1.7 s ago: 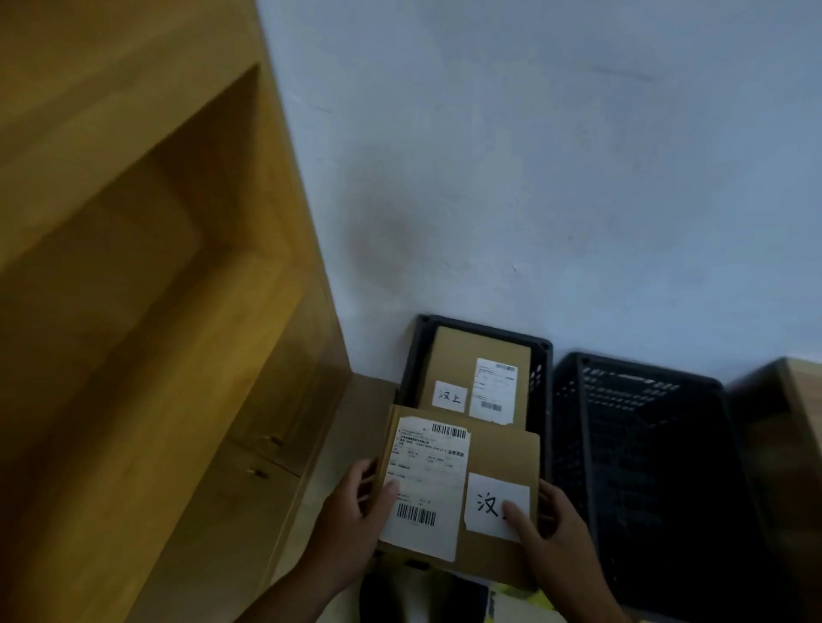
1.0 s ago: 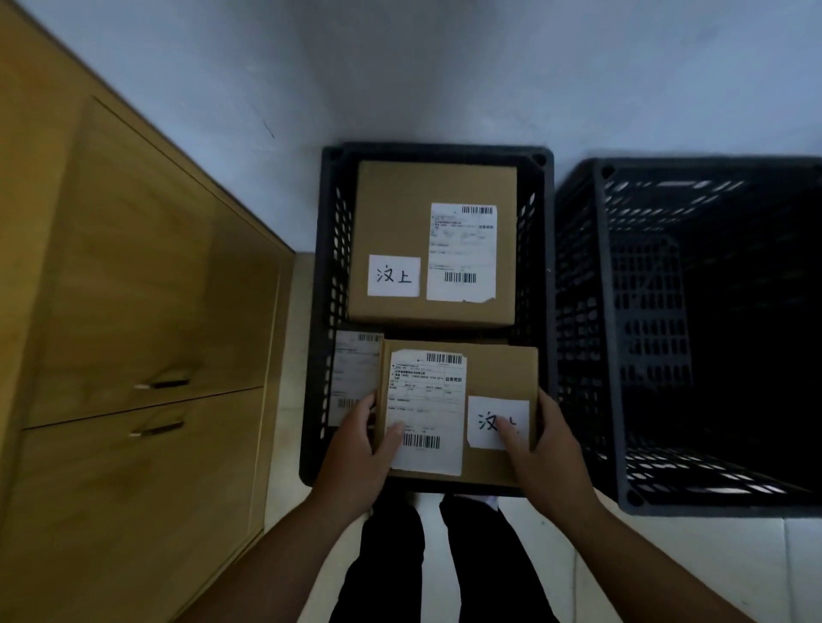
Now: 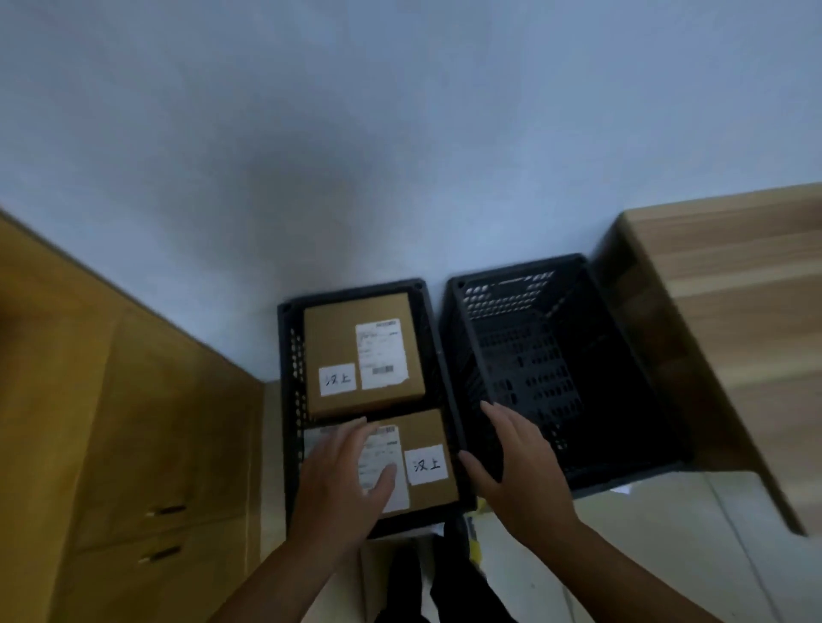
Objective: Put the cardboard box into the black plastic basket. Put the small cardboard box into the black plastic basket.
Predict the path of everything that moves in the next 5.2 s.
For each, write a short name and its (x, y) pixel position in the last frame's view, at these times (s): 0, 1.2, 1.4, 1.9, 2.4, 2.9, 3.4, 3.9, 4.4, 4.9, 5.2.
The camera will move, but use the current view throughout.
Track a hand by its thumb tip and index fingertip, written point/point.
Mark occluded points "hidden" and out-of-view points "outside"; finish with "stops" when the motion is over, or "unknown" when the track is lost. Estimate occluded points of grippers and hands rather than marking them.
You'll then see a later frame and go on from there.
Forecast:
left hand: (398, 459)/(385, 420) outside outside outside outside outside outside outside outside outside outside
right hand: (466, 455)/(487, 404) outside outside outside outside outside outside outside outside outside outside

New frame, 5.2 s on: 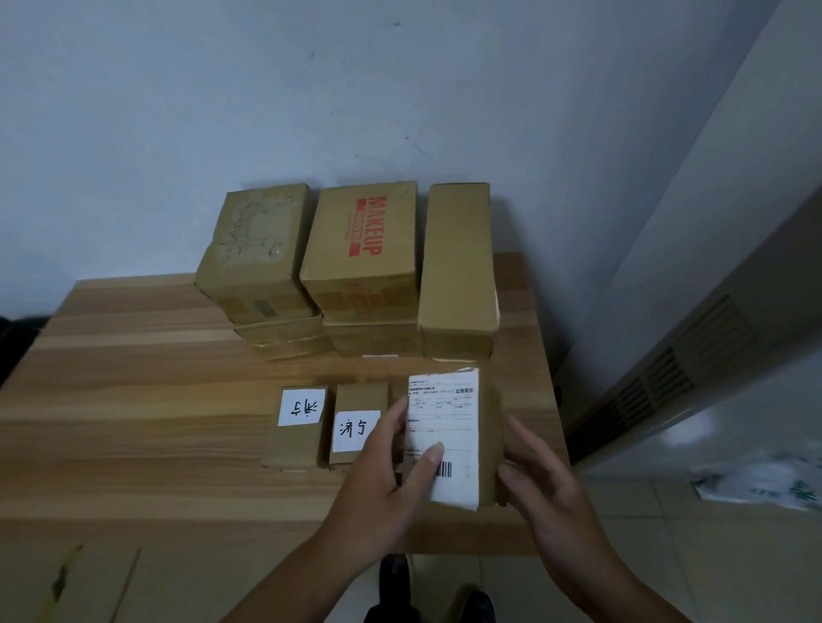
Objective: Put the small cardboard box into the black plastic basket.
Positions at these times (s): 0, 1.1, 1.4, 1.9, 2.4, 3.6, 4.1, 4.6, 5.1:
small cardboard box with white labels: (452, 438) outside outside outside outside outside outside (27, 462) outside
left hand: (438, 451)/(417, 398) outside outside outside outside outside outside outside outside
right hand: (497, 469)/(497, 428) outside outside outside outside outside outside/(2, 435) (17, 481)/(44, 464) outside/(4, 428)

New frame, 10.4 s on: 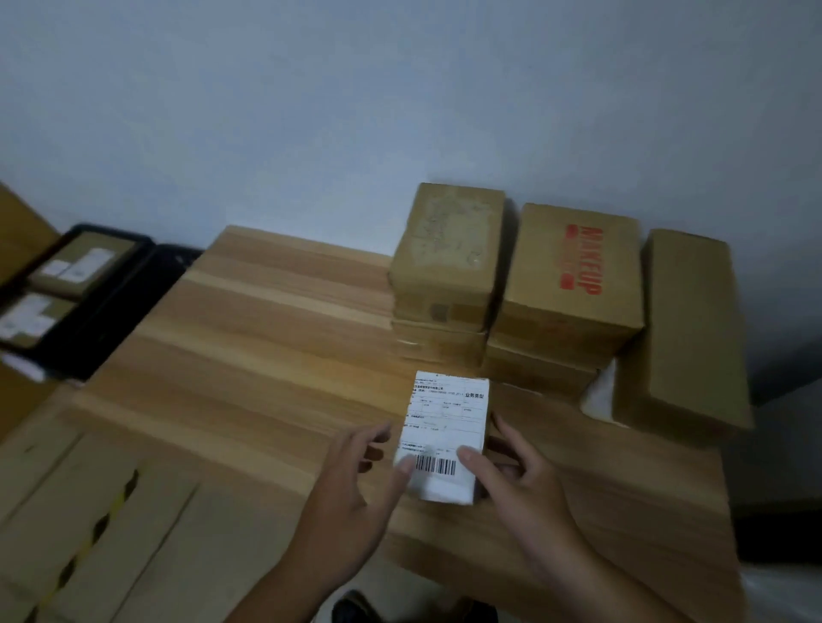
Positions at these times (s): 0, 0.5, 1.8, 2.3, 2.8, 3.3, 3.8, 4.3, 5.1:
small cardboard box with white labels: (444, 437) (214, 460) outside outside outside (90, 344) (131, 372) (116, 358) hidden
left hand: (398, 465)/(385, 425) (54, 546)/(65, 506) outside outside outside outside (34, 332)/(52, 327) (28, 323)/(42, 315) outside
right hand: (452, 458)/(479, 411) (218, 471)/(245, 421) outside outside outside/(14, 324) (75, 335)/(114, 334) (120, 366)/(145, 362) (109, 346)/(149, 342) outside

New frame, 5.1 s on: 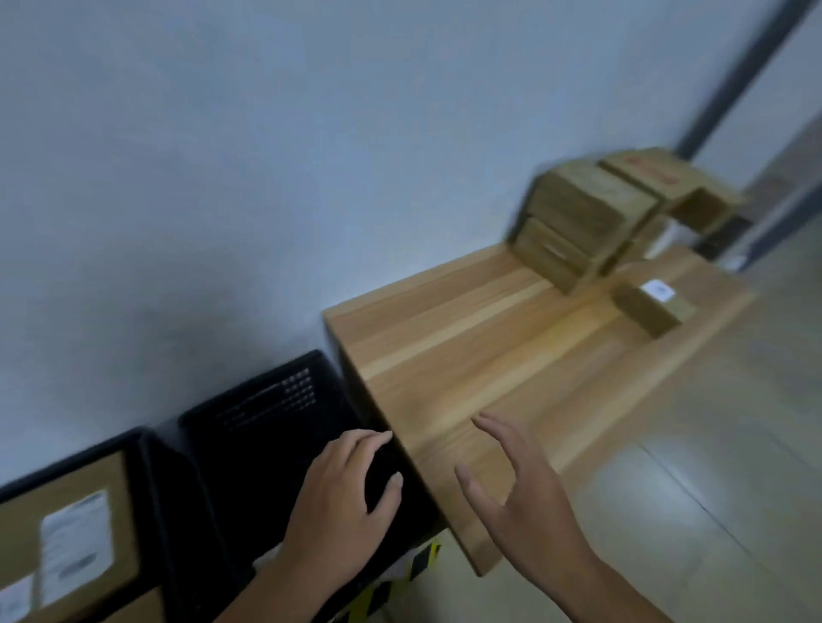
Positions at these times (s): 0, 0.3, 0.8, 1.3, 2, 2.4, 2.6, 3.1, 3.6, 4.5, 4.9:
small cardboard box with white labels: (655, 307) (655, 307) (655, 307) (655, 307) (655, 307) (655, 307) (655, 307) (651, 306) (683, 271) (709, 253) (703, 274)
left hand: (404, 474)/(399, 431) (591, 470)/(586, 429) (762, 423)/(757, 389) (758, 329)/(748, 309) (709, 288)/(701, 273) (694, 286)/(676, 275) (680, 294)/(659, 282) (681, 292)/(632, 305) (670, 277)/(669, 280) (756, 246)/(700, 239) (764, 265)/(730, 263)
right hand: (459, 472)/(472, 419) (655, 486)/(671, 439) outside outside (766, 268)/(751, 255) (701, 277)/(687, 254) (675, 293)/(661, 265) (660, 299)/(652, 272) (721, 247)/(702, 228) (755, 240)/(717, 231) (725, 278)/(699, 266)

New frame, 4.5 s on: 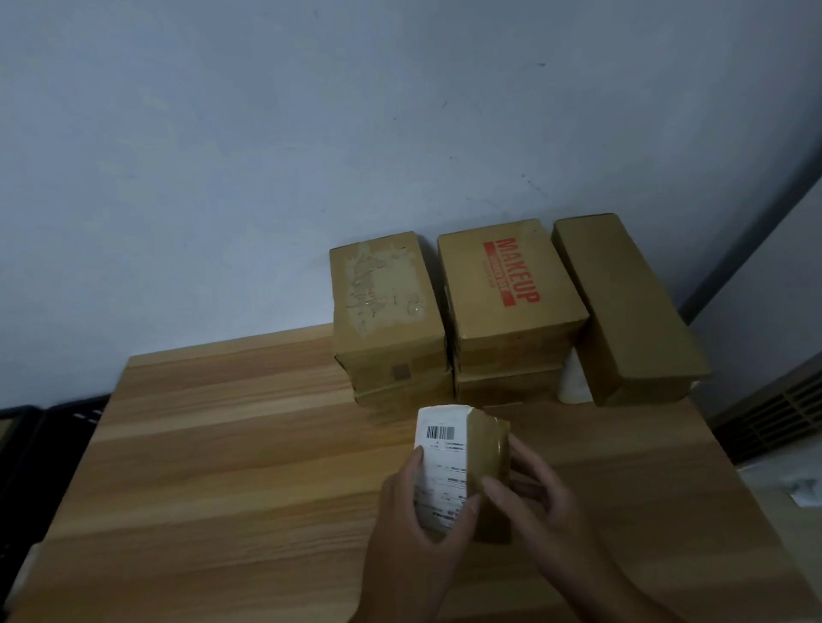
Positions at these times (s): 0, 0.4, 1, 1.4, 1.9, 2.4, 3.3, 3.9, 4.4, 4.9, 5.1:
small cardboard box with white labels: (461, 471) (404, 508) outside outside outside outside outside outside outside (36, 576) (38, 575)
left hand: (486, 515)/(424, 443) (372, 579)/(345, 530) outside outside outside outside outside outside outside outside outside
right hand: (487, 500)/(502, 435) (415, 542)/(421, 489) outside outside outside outside outside outside outside outside/(29, 563) outside/(28, 565)

